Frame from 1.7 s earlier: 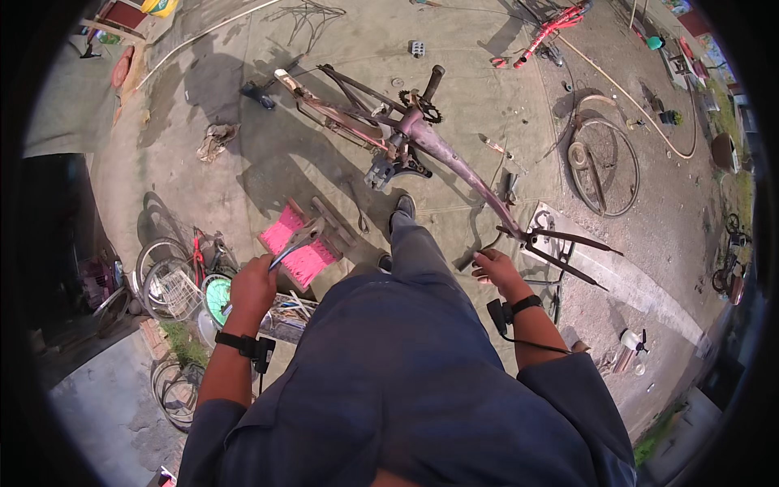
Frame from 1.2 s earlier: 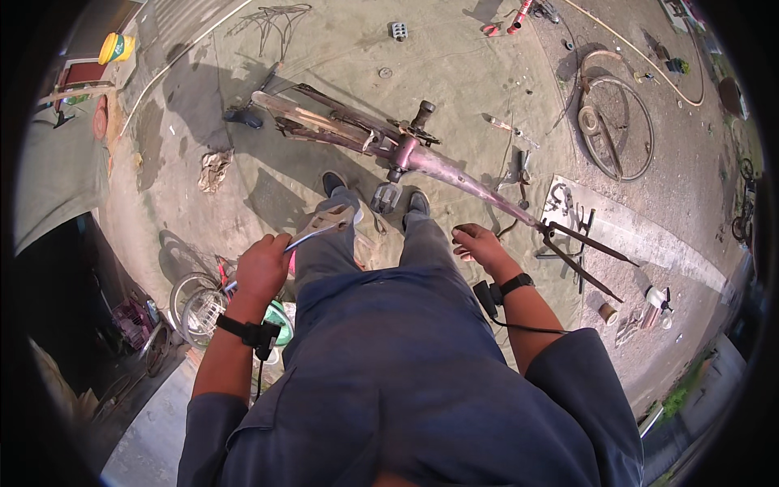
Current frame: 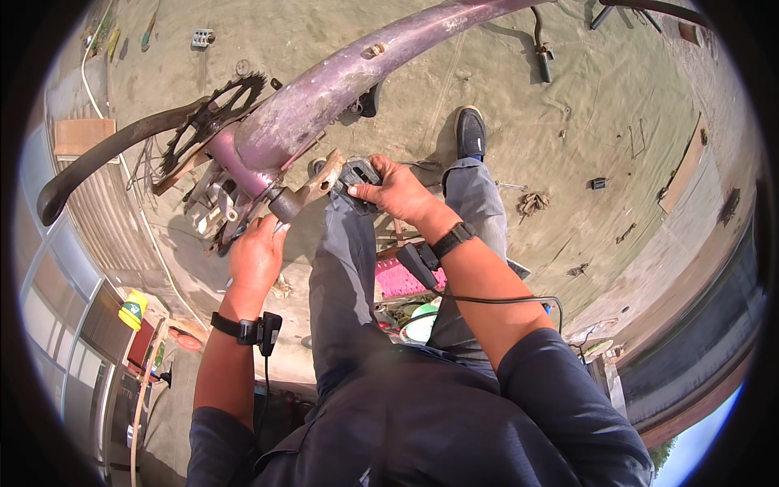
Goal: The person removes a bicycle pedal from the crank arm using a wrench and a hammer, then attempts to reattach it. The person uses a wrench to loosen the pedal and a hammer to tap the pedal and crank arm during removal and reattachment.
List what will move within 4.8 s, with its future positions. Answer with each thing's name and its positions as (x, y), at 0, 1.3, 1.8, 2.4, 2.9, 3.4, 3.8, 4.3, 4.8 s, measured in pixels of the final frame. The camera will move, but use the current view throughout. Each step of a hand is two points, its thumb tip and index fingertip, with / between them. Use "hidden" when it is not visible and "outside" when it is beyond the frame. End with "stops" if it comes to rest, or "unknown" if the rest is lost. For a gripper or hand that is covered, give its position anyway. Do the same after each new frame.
large silver adjustable wrench: (279, 226) (313, 188) (303, 188) (302, 188) (302, 202) (292, 233) (304, 221) (300, 203) (295, 201)
left hand: (284, 229)/(277, 216) (295, 203)/(294, 198) (304, 199)/(299, 179) (295, 201)/(283, 184) (296, 214)/(285, 190) (299, 246)/(296, 240) (313, 236)/(311, 234) (301, 226)/(302, 227) (292, 218)/(286, 203)
right hand: (350, 192)/(357, 177) (355, 192)/(349, 174) (351, 191)/(346, 176) (344, 189)/(341, 175) (340, 193)/(341, 176) stops

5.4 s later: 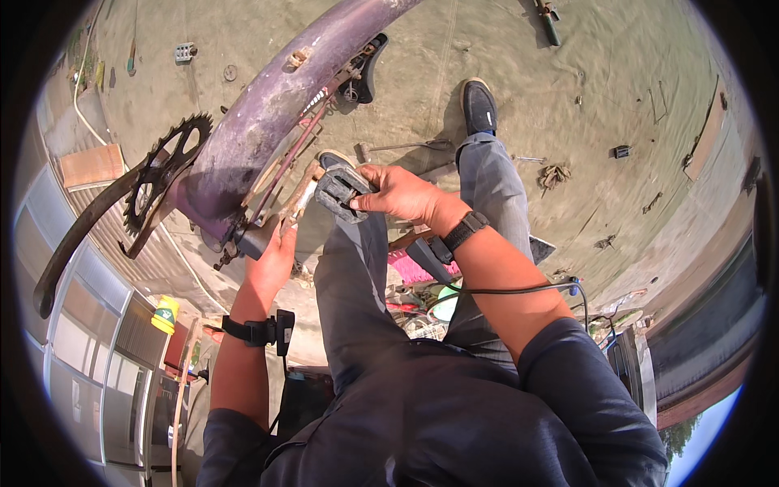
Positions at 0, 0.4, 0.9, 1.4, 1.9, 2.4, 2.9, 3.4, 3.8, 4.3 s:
large silver adjustable wrench: (298, 207) (299, 201) (323, 174) (330, 150) (337, 171) stops
grey bicycle pedal on rusty crank: (343, 194) (346, 191) (352, 187) (352, 181) (343, 168) stops
left hand: (292, 226)/(287, 212) (294, 212)/(290, 194) (320, 176)/(318, 163) (341, 143)/(352, 136) (350, 172)/(356, 172) (351, 168)/(357, 169) stops
right hand: (352, 206)/(343, 191) (362, 207)/(352, 194) (362, 203)/(352, 187) (365, 177)/(354, 176) (362, 165)/(345, 162) stops

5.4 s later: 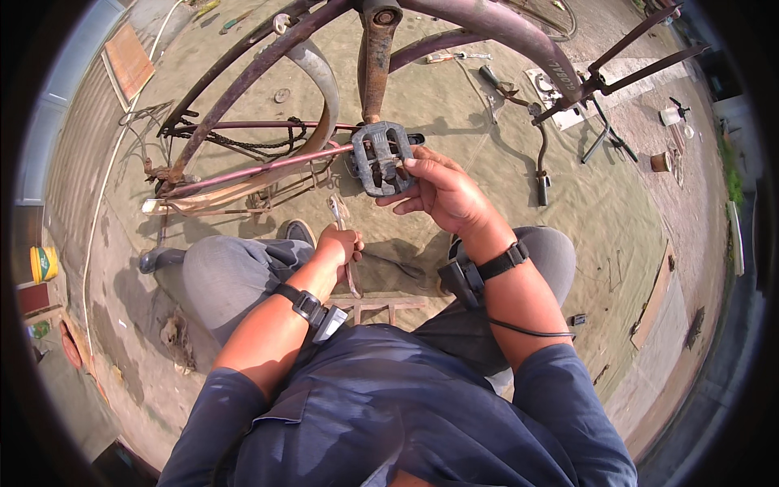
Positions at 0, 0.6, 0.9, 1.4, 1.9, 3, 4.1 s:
large silver adjustable wrench: (340, 223) (368, 234) (374, 238) (371, 249) (377, 253) stops
left hand: (354, 232)/(355, 230) (370, 256)/(370, 255) (371, 261)/(371, 258) (371, 269)/(367, 254) (372, 270)/(368, 259) stops
right hand: (410, 161)/(389, 153) (407, 161)/(386, 153) (402, 163)/(382, 156) (399, 165)/(380, 163) stops

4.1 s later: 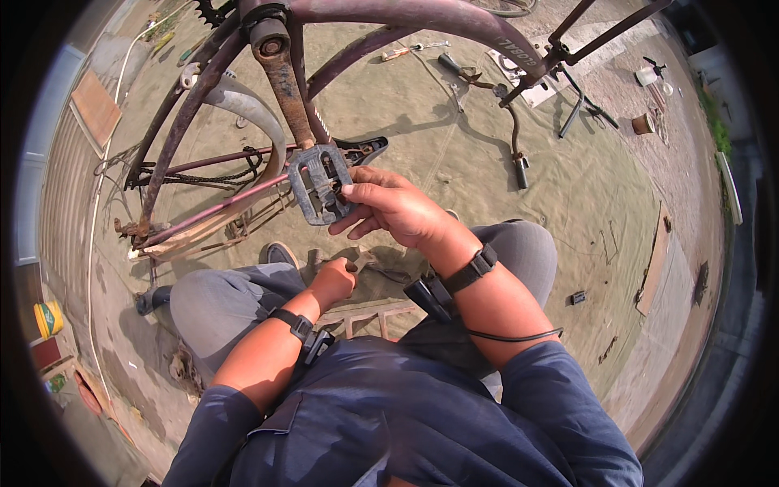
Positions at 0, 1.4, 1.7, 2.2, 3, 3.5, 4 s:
large silver adjustable wrench: (358, 263) (405, 184) (438, 103) (439, 76) (430, 54) (449, 72) (452, 51)
screwdriver with pale and red handle: (396, 54) (396, 54) (396, 54) (396, 54) (396, 54) (420, 45) (402, 41)
left hand: (354, 278)/(354, 269) (388, 238)/(384, 229) (363, 261)/(359, 259) (338, 278)/(336, 280) (329, 288)/(329, 291) (334, 279)/(334, 284) (327, 290)/(327, 293)
right hand: (345, 187)/(331, 185) (398, 191)/(393, 195) (438, 125)/(436, 131) (438, 91)/(441, 84) (434, 65)/(433, 66) (455, 83)/(458, 76) (451, 59)/(452, 62)

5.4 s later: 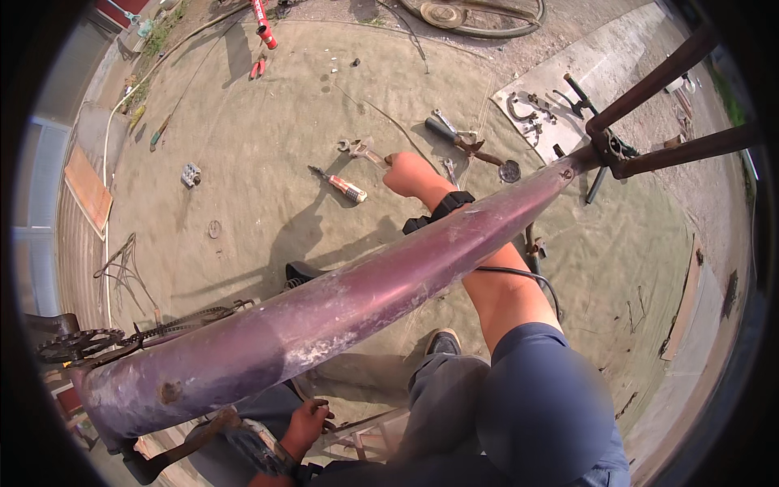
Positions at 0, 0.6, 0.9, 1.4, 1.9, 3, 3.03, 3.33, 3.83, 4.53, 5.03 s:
large silver adjustable wrench: (372, 157) (458, 320) (446, 315) (416, 300) (448, 303) (406, 444) stops
double open-end wrench: hidden hidden hidden (393, 248) (379, 268) (386, 272) (386, 272) (388, 273) (385, 292) (396, 400) (240, 459)
left hand: (325, 407)/(327, 404) (331, 408)/(334, 404) (330, 409)/(332, 405) (332, 408)/(334, 404) (332, 408)/(333, 404) (326, 411)/(328, 406) (326, 411)/(328, 406) (328, 413)/(330, 408) (328, 412)/(329, 407) (358, 429)/(349, 404) (242, 481)/(246, 467)
right hand: (395, 178)/(390, 170) (492, 309)/(477, 288) (423, 229)/(417, 206) (458, 265)/(442, 244) (489, 292)/(483, 277) (408, 273)/(406, 262) (409, 274)/(407, 263) (411, 284)/(410, 266) (404, 282)/(400, 278) (427, 377)/(430, 366) (285, 445)/(293, 403)

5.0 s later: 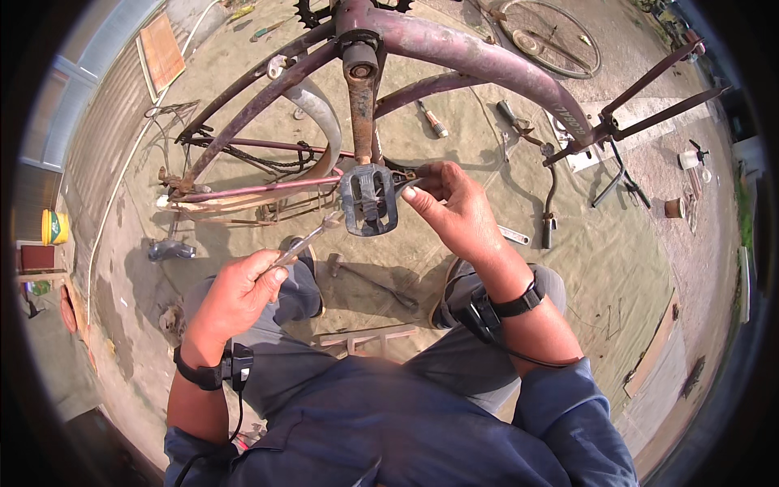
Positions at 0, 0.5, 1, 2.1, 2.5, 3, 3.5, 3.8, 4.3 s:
double open-end wrench: (304, 241) (314, 174) (317, 166) (317, 194) (296, 166) (305, 165) (306, 175) (289, 175) (181, 275)
left hand: (288, 270)/(294, 263) (291, 190)/(288, 186) (290, 178)/(284, 171) (314, 211)/(320, 198) (304, 166)/(304, 154) (325, 166)/(327, 155) (307, 164)/(327, 164) (288, 165)/(295, 162) (184, 265)/(187, 252)
right hand: (402, 199)/(413, 179) (362, 185)/(359, 175) (359, 187)/(354, 178) (360, 184)/(354, 171) (359, 185)/(353, 175) (360, 184)/(351, 172) (362, 186)/(352, 173) (360, 184)/(354, 170) (366, 161)/(356, 169)

